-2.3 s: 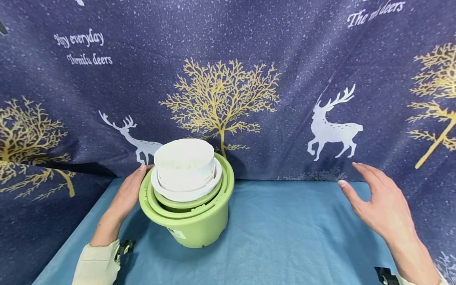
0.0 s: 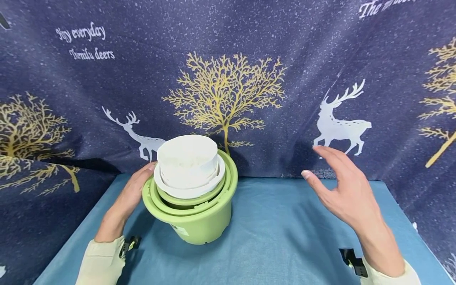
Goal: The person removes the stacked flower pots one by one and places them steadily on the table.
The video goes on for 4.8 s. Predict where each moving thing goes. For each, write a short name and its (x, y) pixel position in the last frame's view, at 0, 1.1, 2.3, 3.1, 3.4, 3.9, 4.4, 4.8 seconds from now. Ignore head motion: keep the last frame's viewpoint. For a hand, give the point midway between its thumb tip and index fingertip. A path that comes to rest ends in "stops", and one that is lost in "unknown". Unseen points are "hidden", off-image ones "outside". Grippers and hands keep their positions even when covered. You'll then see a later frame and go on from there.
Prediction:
right hand: (308, 162) (290, 158) (272, 154) unknown

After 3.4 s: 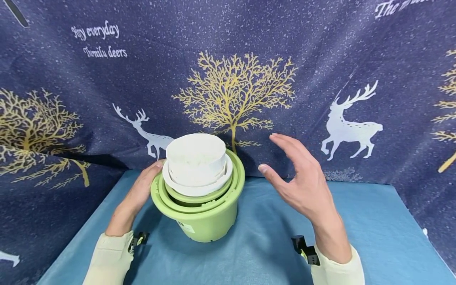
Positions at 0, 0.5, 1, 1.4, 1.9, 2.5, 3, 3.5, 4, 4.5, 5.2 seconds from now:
right hand: (264, 153) (258, 153) (252, 151) (246, 154) (239, 158) (233, 161) (228, 162) (224, 165) (223, 164) (222, 163) (211, 165)

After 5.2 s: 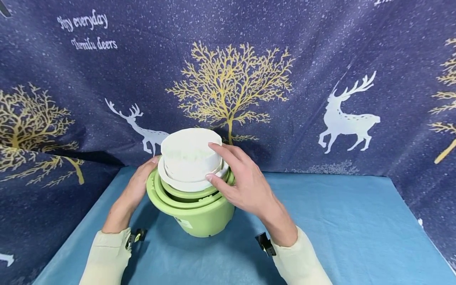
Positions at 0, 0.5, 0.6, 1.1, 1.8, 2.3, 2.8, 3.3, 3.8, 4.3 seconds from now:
small white ribbed flower pot: (192, 154) (193, 154) (193, 154) (194, 154) (195, 151) (195, 150) (197, 145) (202, 140) (205, 137) (214, 133)
right hand: (207, 161) (208, 163) (209, 164) (210, 166) (211, 166) (211, 164) (215, 161) (221, 159) (225, 157) (235, 153)

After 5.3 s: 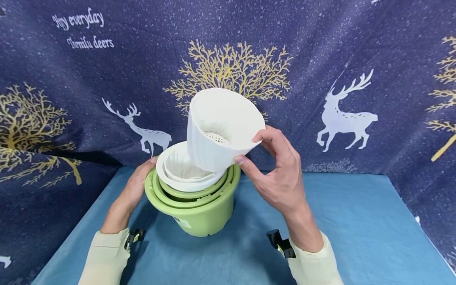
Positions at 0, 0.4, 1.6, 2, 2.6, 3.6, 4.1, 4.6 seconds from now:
small white ribbed flower pot: (223, 130) (230, 130) (243, 135) (248, 134) (257, 136) (267, 137) (269, 140) (268, 145)
right hand: (245, 150) (252, 150) (263, 151) (268, 149) (277, 150) (287, 150) (288, 152) (286, 156)

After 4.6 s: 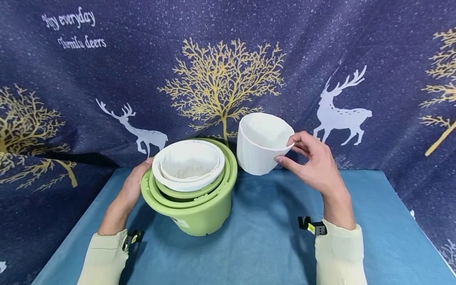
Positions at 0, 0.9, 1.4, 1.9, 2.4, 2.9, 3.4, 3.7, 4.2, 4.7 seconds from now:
small white ribbed flower pot: (264, 143) (261, 150) (260, 154) (259, 156) (258, 158) (258, 161) (257, 163) (257, 164) stops
right hand: (282, 153) (279, 158) (277, 160) (275, 161) (274, 163) (273, 165) (273, 165) (273, 166) stops

